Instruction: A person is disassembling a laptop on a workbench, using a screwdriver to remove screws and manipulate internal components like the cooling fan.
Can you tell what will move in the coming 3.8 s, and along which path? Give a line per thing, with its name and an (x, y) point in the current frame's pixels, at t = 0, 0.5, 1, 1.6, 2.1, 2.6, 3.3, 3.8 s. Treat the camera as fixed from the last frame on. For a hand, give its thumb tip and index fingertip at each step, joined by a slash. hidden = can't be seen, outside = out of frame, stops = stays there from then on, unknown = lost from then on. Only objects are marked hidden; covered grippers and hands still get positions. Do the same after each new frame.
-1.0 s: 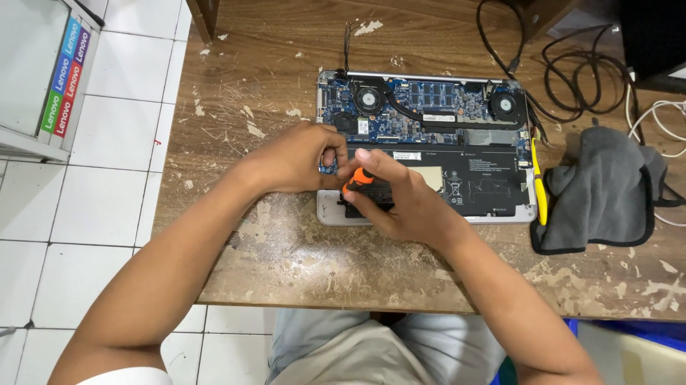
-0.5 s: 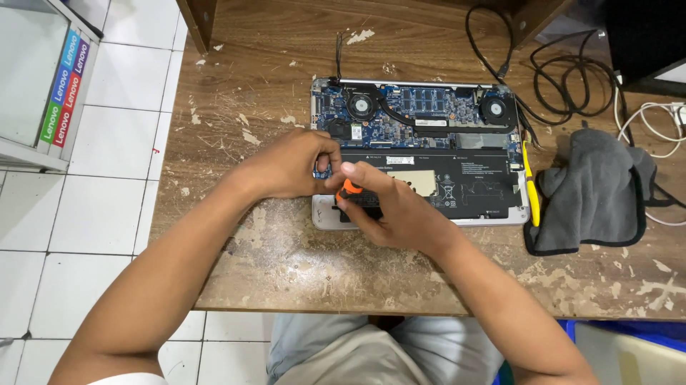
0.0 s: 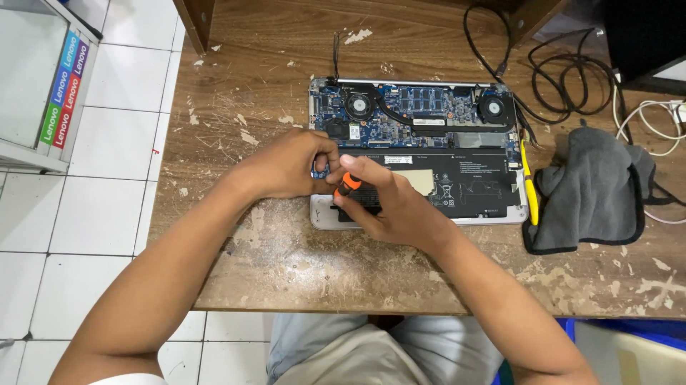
orange and black screwdriver: (347, 185) (347, 188) (350, 186) (350, 190) (351, 190) (348, 190) (374, 175) (373, 180)
left hand: (332, 191)/(327, 178) (328, 188)/(327, 177) (331, 192)/(328, 179) (330, 194)/(332, 179) (327, 203)/(333, 180) (328, 205)/(331, 180) (328, 210)/(334, 182) (328, 213)/(335, 179)
right hand: (337, 202)/(340, 157) (336, 202)/(333, 157) (341, 204)/(344, 162) (338, 201)/(342, 164) (343, 203)/(343, 166) (341, 205)/(339, 164) (361, 190)/(389, 142) (359, 195)/(381, 149)

